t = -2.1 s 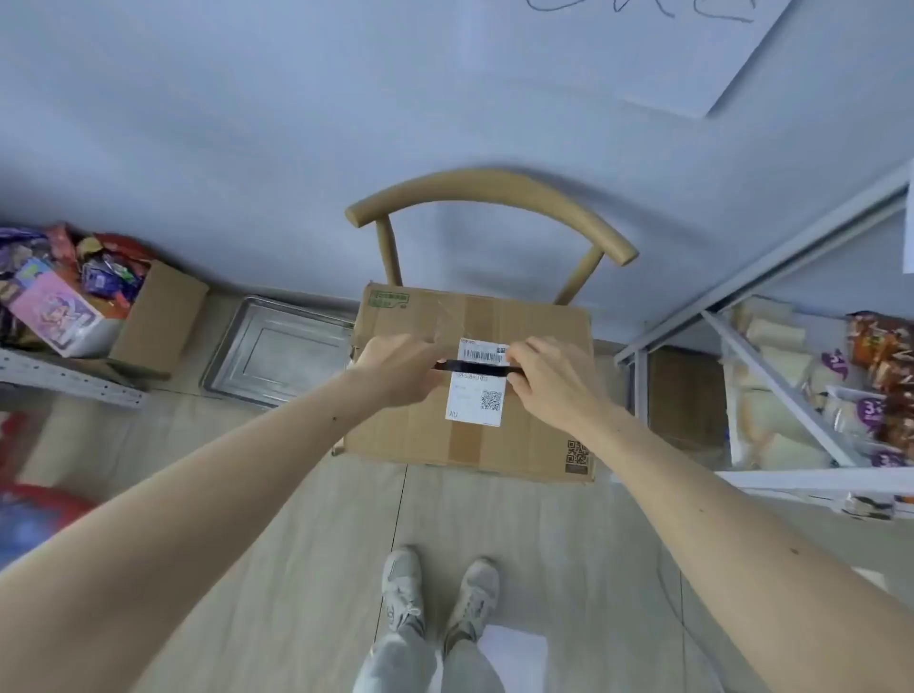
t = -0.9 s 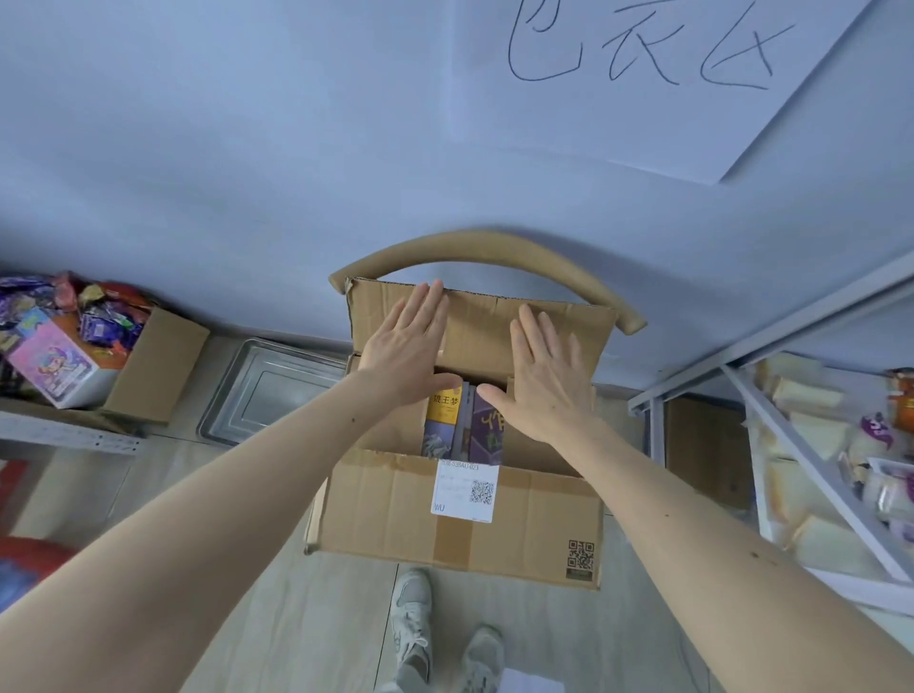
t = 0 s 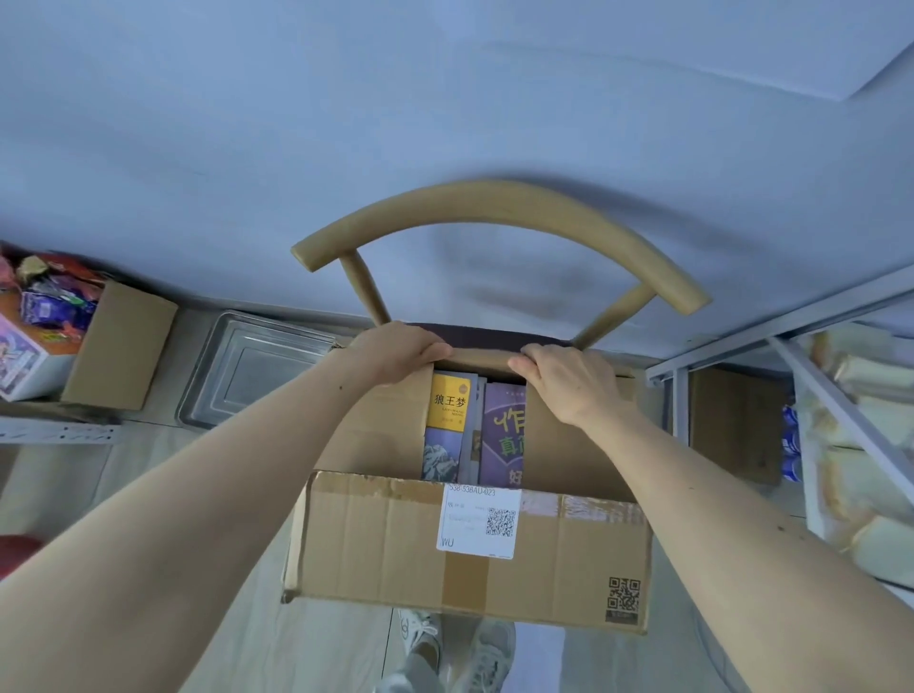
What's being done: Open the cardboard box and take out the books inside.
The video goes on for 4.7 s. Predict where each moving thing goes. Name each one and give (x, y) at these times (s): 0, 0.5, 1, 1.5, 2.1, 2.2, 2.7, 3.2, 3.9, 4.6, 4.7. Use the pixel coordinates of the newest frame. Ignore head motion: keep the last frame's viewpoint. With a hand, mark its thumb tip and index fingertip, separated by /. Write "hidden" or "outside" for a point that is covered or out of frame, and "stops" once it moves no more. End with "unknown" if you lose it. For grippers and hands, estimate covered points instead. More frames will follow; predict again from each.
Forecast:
large cardboard box with shipping label: (471, 464) (470, 455) (478, 462) (477, 474) (479, 470) (479, 484) (478, 505) (471, 487) (468, 490) (475, 507) (475, 507)
stack of books with yellow wolf cover: (448, 436) (448, 436) (448, 436) (448, 436) (448, 436) (448, 436) (448, 436) (448, 436) (448, 436) (416, 457) (417, 458)
left hand: (449, 342)/(440, 344) (445, 473)/(435, 393) (426, 585)/(405, 554) (397, 640)/(404, 507) (390, 635)/(405, 519) (376, 657)/(421, 547) (348, 583)/(338, 547) (378, 509)/(328, 446) (393, 498)/(329, 436) (386, 451)/(336, 422) (390, 443)/(343, 426)
right hand: (513, 354)/(531, 356) (500, 462)/(509, 406) (500, 599)/(536, 585) (494, 660)/(510, 527) (492, 653)/(517, 527) (472, 669)/(524, 541) (537, 638)/(631, 560) (551, 546)/(662, 494) (545, 511)/(655, 484) (415, 437)/(445, 476) (419, 435)/(449, 474)

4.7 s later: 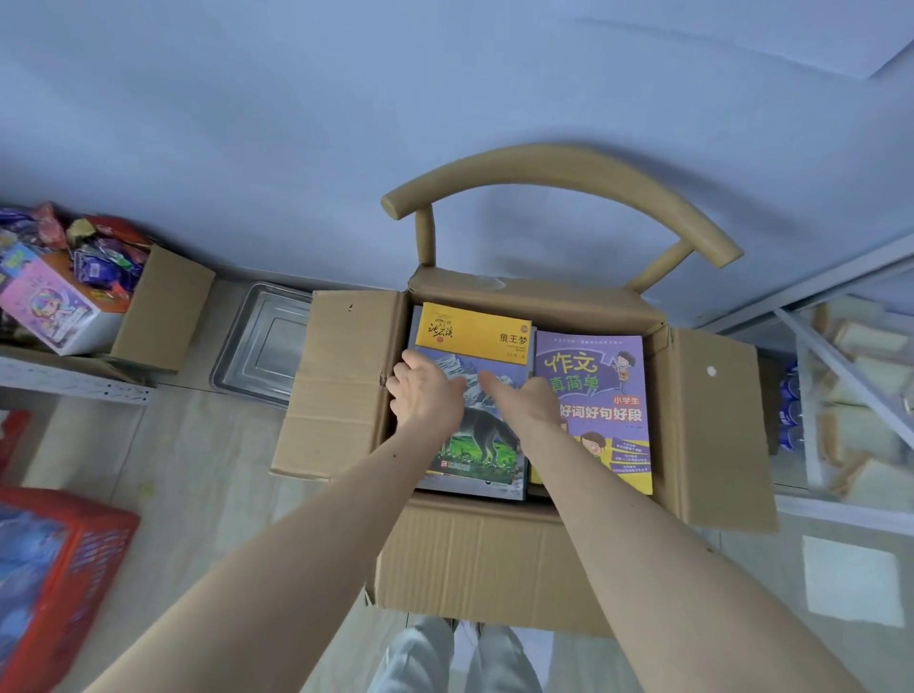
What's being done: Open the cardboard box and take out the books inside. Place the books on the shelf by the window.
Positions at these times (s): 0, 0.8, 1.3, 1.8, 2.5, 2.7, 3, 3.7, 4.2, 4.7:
stack of books with yellow wolf cover: (473, 397) (478, 406) outside hidden hidden hidden hidden hidden hidden hidden
left hand: (460, 375)/(415, 362) (445, 330)/(422, 354) outside/(74, 544) unknown
right hand: (485, 370)/(511, 403) (489, 340)/(501, 342) (78, 478)/(155, 446) unknown

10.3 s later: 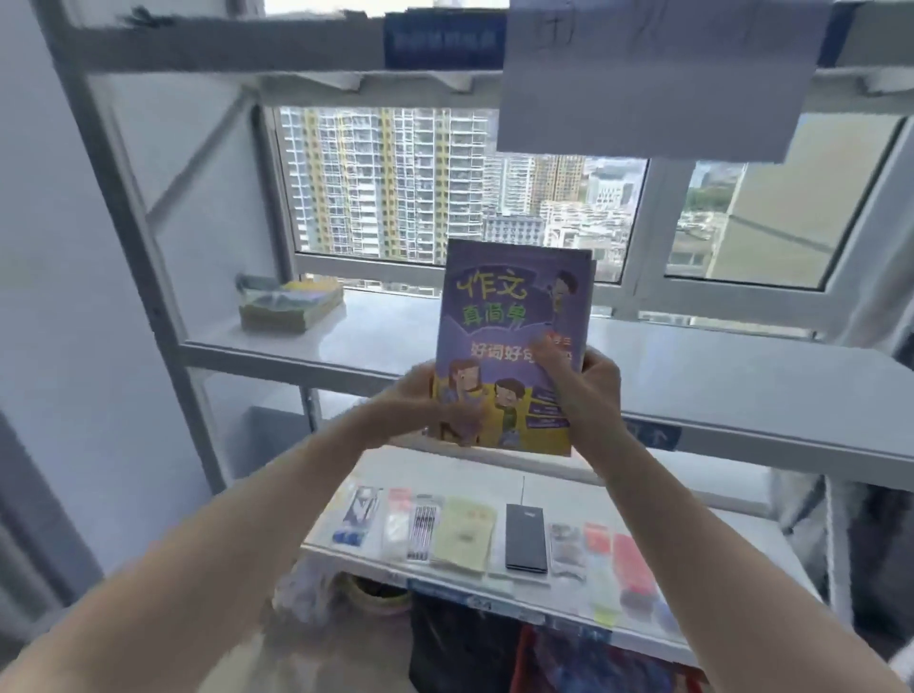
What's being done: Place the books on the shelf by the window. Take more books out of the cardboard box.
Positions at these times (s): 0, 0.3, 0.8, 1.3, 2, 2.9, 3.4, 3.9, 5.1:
stack of books with purple cover: (511, 346) (425, 287) (386, 294) (390, 289) (377, 311) (373, 311) (377, 318) stops
left hand: (478, 408)/(484, 383) (408, 338)/(408, 318) (362, 332)/(362, 311) (367, 328)/(370, 308) (361, 315)/(345, 312) (358, 318)/(341, 313) (403, 293)/(390, 285) (745, 490)/(735, 472) unknown
right hand: (527, 339)/(529, 351) (438, 284)/(445, 288) (390, 294)/(399, 290) (385, 293)/(395, 291) (373, 303)/(396, 318) (386, 307)/(395, 323) (441, 303)/(450, 316) (844, 590)/(853, 586) unknown

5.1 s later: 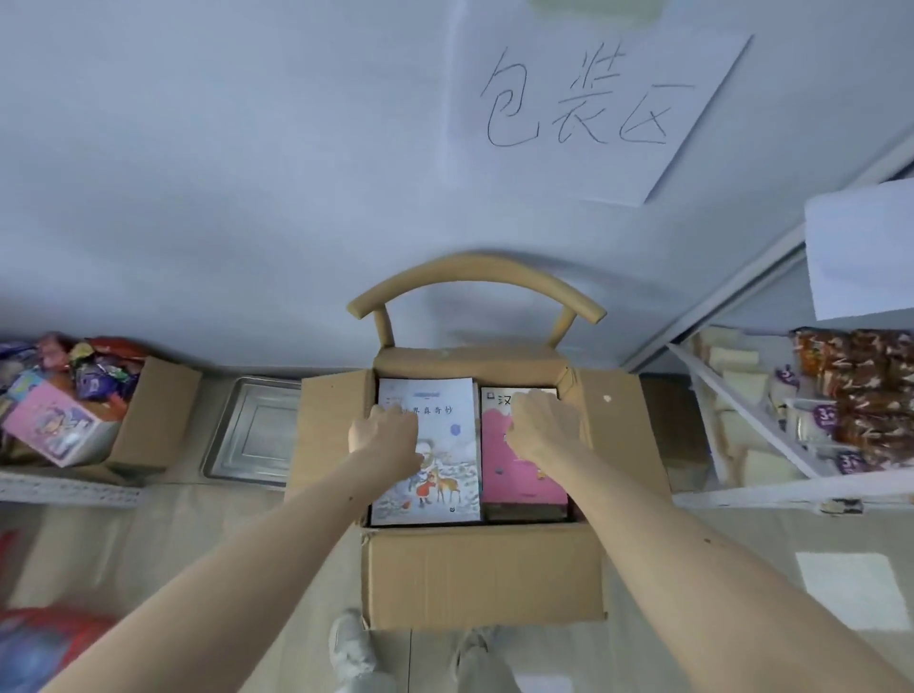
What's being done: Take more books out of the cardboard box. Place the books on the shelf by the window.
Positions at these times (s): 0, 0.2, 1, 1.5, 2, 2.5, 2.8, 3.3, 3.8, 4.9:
stack of books with white winter-scene cover: (427, 450) (427, 450) (422, 450) (468, 452) (465, 453) (448, 419) (326, 423) hidden hidden hidden
left hand: (418, 449)/(405, 432) (434, 453)/(422, 415) (413, 481)/(418, 405) (451, 462)/(412, 408) (459, 456)/(422, 448) (445, 433)/(435, 422) (318, 446)/(311, 424) unknown
right hand: (527, 424)/(524, 429) (496, 418)/(501, 418) (439, 420)/(463, 426) (488, 425)/(494, 420) (481, 423)/(499, 415) (465, 376)/(473, 371) (327, 341)/(341, 351) unknown

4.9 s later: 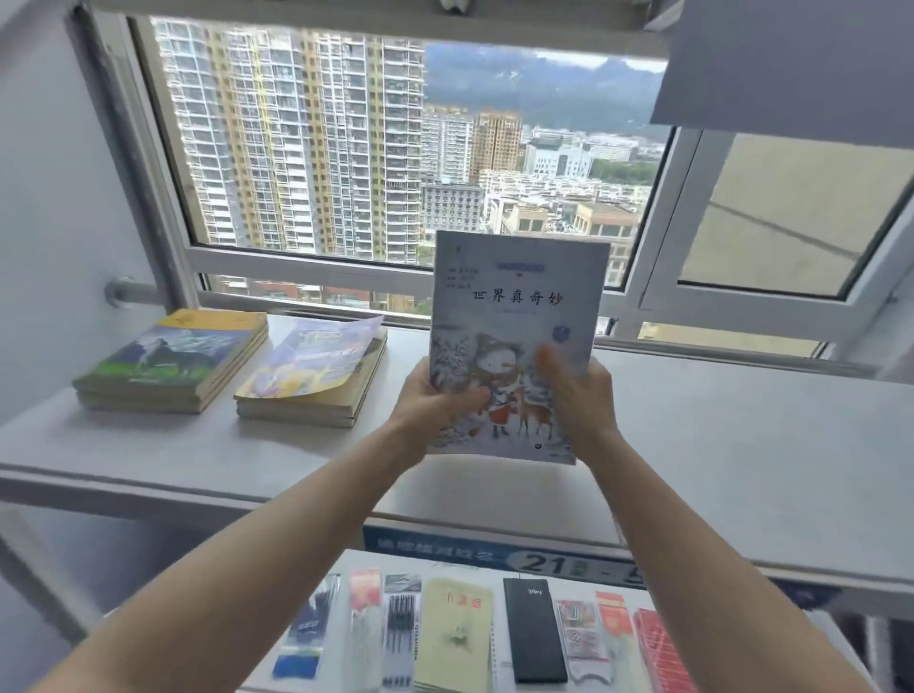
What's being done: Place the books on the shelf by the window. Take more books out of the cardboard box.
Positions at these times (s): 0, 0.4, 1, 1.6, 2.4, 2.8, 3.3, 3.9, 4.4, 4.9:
stack of books with white winter-scene cover: (511, 347) (484, 389) (477, 386) (480, 384) hidden hidden hidden hidden hidden hidden
left hand: (492, 401)/(472, 370) (477, 392)/(438, 394) (470, 393)/(422, 377) (580, 372)/(566, 362) unknown
right hand: (534, 340)/(535, 351) (496, 356)/(518, 394) (492, 374)/(527, 384) (707, 438)/(707, 439) unknown

